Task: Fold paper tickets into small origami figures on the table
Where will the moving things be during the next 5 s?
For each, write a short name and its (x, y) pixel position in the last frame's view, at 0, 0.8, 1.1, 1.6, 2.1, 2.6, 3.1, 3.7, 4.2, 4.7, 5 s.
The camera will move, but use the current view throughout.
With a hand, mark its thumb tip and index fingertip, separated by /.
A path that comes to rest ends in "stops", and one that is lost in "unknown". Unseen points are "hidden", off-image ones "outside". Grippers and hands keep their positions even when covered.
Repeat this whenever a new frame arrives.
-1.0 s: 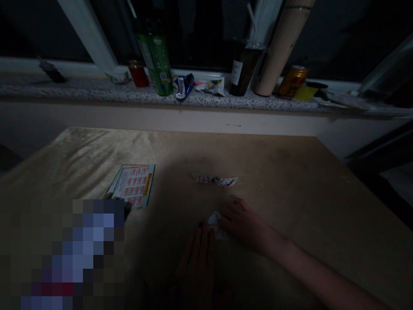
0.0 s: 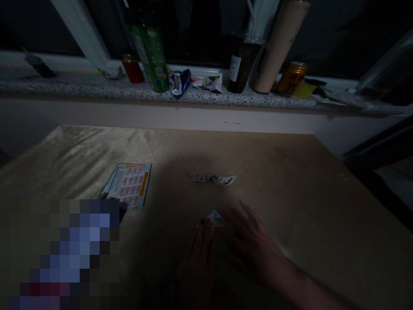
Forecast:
left hand: (221, 260)/(218, 231) (214, 253)/(218, 229) (220, 254)/(218, 227) (212, 257)/(210, 230) (215, 260)/(210, 230) (216, 260)/(212, 229) (220, 260)/(214, 226) (229, 270)/(218, 226) (231, 263)/(222, 220) (234, 267)/(223, 220) (227, 261)/(221, 220)
right hand: (232, 250)/(219, 232) (240, 236)/(231, 232) (241, 241)/(228, 232) (233, 262)/(218, 232) (231, 254)/(218, 231) (225, 265)/(212, 233) (224, 263)/(212, 232) (229, 254)/(215, 233) (231, 252)/(216, 232) (233, 252)/(216, 232) (233, 245)/(218, 227)

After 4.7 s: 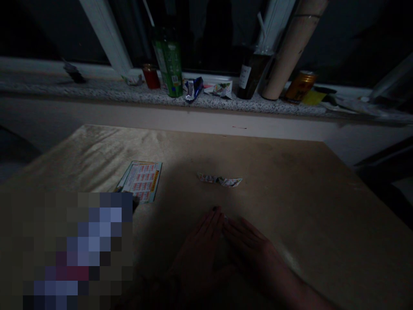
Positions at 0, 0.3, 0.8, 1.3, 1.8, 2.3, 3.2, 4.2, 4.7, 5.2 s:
folded paper ticket: (223, 224) (225, 224) (222, 224) (217, 224) (218, 223) (222, 225) (222, 222) (217, 221) stops
left hand: (236, 266)/(227, 219) (230, 259)/(225, 219) (225, 245)/(225, 217) (212, 225)/(209, 202) (213, 228)/(219, 211) (217, 231)/(218, 210) (221, 223)/(222, 229) (224, 226)/(226, 231) (226, 227)/(227, 231) (227, 234)/(225, 238)
right hand: (237, 251)/(220, 230) (237, 245)/(222, 225) (235, 246)/(221, 225) (235, 245)/(221, 226) (233, 246)/(221, 227) (234, 236)/(234, 209) (226, 229)/(228, 237) (229, 236)/(220, 224) (238, 241)/(229, 230) (234, 237)/(233, 232)

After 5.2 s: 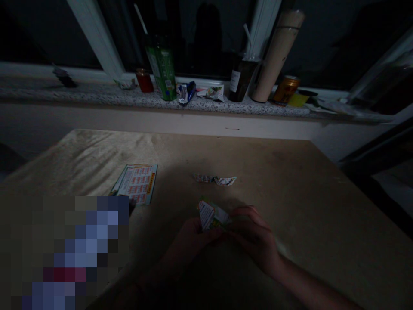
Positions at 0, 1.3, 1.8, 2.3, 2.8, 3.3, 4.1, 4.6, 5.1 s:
folded paper ticket: (212, 216) (218, 224) (222, 222) (222, 223) (227, 225) (231, 228) stops
left hand: (224, 230)/(222, 234) (224, 227)/(223, 229) (227, 230)/(223, 230) (225, 230)/(223, 228) (222, 224)/(224, 231) (218, 223)/(219, 238) (210, 221)/(207, 239) (213, 241)/(219, 234) (215, 242)/(221, 231)
right hand: (231, 232)/(229, 227) (229, 220)/(230, 242) (231, 216)/(229, 236) (229, 217)/(224, 234) (231, 216)/(222, 227) (228, 222)/(224, 232) (227, 228)/(223, 228) (229, 230)/(224, 226) (228, 233)/(224, 233)

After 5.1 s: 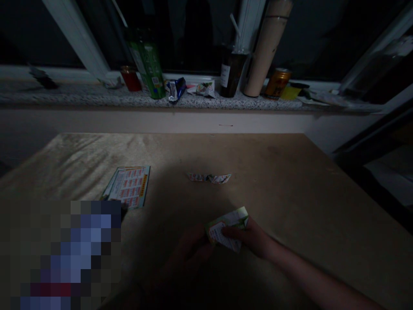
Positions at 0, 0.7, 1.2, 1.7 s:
left hand: (210, 243)/(216, 231) (216, 242)/(216, 250) (213, 229)/(207, 251) (215, 228)/(212, 249)

